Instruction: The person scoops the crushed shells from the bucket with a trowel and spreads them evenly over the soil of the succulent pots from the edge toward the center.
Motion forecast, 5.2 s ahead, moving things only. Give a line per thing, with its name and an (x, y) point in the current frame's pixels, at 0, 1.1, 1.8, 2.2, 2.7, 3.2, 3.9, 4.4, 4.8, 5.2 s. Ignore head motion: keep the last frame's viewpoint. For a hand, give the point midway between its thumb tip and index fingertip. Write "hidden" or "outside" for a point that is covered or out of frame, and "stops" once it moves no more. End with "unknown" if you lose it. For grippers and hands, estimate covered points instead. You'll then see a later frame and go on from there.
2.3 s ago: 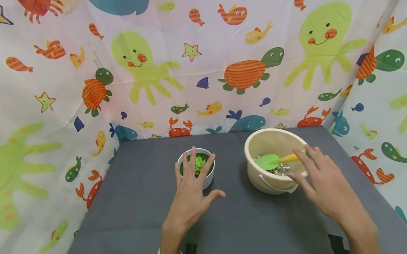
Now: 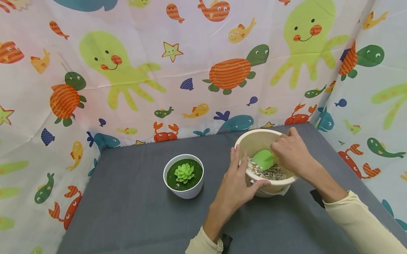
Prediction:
green trowel with yellow handle: (268, 158) (271, 155) (285, 149) (285, 147) (272, 147) (237, 153) (194, 162) (183, 165) (178, 166) (175, 164)
left hand: (257, 164) (256, 164) (255, 163) (253, 164) (237, 163) (189, 163) (173, 170) (179, 175) (180, 176) (180, 179)
right hand: (279, 154) (284, 152) (304, 147) (304, 145) (291, 144) (252, 149) (208, 156) (193, 161) (189, 158) (189, 156)

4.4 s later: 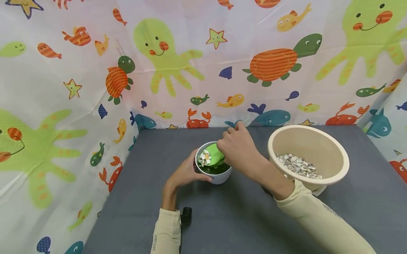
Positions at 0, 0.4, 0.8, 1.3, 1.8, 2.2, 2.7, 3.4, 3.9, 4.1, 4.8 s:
green trowel with yellow handle: (217, 152) (212, 152) (210, 150) (214, 148) (257, 132) (316, 129) (317, 146) (304, 155) (302, 157) (301, 157) (308, 151)
left hand: (210, 162) (211, 163) (211, 165) (210, 167) (207, 168) (207, 167) (262, 148) unknown
right hand: (227, 149) (223, 146) (224, 144) (228, 142) (277, 128) (342, 127) (333, 146) (317, 153) (314, 155) (314, 156) (324, 148)

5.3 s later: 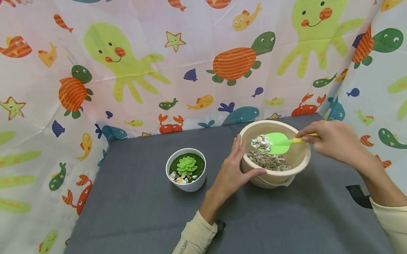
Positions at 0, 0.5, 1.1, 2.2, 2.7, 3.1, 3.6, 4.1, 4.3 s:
green trowel with yellow handle: (283, 143) (285, 141) (261, 143) (223, 149) (204, 156) (194, 160) (184, 161) (178, 155) (177, 156)
left hand: (255, 154) (253, 154) (222, 154) (184, 163) (176, 168) (177, 168) (178, 169) stops
right hand: (300, 139) (303, 137) (279, 137) (237, 142) (218, 148) (205, 152) (195, 153) (190, 148) (189, 147)

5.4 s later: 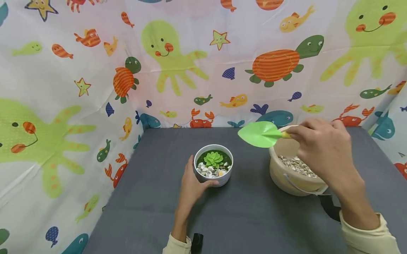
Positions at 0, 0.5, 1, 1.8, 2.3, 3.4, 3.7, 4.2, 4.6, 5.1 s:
green trowel with yellow handle: (270, 135) (314, 140) (332, 151) (312, 156) (309, 157) (316, 152) (325, 152) (328, 151) (324, 149) (318, 147)
left hand: (206, 167) (212, 169) (212, 160) (289, 157) (291, 162) (289, 160) (289, 161) (289, 161) (288, 161) (277, 155)
right hand: (291, 132) (341, 143) (357, 153) (325, 155) (320, 156) (334, 153) (345, 153) (352, 153) (346, 151) (340, 148)

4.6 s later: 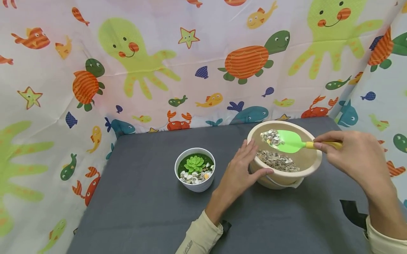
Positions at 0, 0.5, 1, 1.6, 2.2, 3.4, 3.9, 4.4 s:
green trowel with yellow handle: (296, 143) (290, 142) (278, 147) (263, 146) (250, 145) (220, 149) (204, 159) (191, 161)
left hand: (265, 158) (254, 153) (241, 151) (229, 149) (216, 149) (190, 158) (188, 166) (189, 167)
right hand: (316, 144) (311, 142) (297, 145) (281, 143) (265, 142) (233, 145) (215, 153) (201, 155)

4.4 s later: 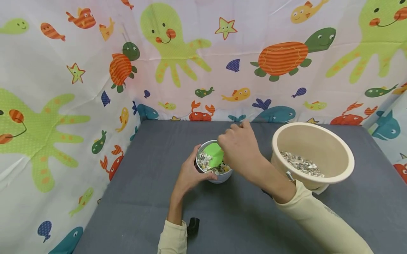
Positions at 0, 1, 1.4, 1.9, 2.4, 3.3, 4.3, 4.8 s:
green trowel with yellow handle: (216, 153) (215, 149) (258, 134) (323, 138) (317, 157) (304, 156) (323, 154) (329, 151)
white pot with green succulent: (214, 163) (213, 165) (219, 163) (223, 164) stops
left hand: (211, 159) (213, 162) (217, 163) (220, 167) (279, 151) (295, 158) (293, 159) (288, 157)
right hand: (226, 149) (232, 146) (280, 132) (349, 137) (326, 155) (319, 156) (342, 156) (351, 154)

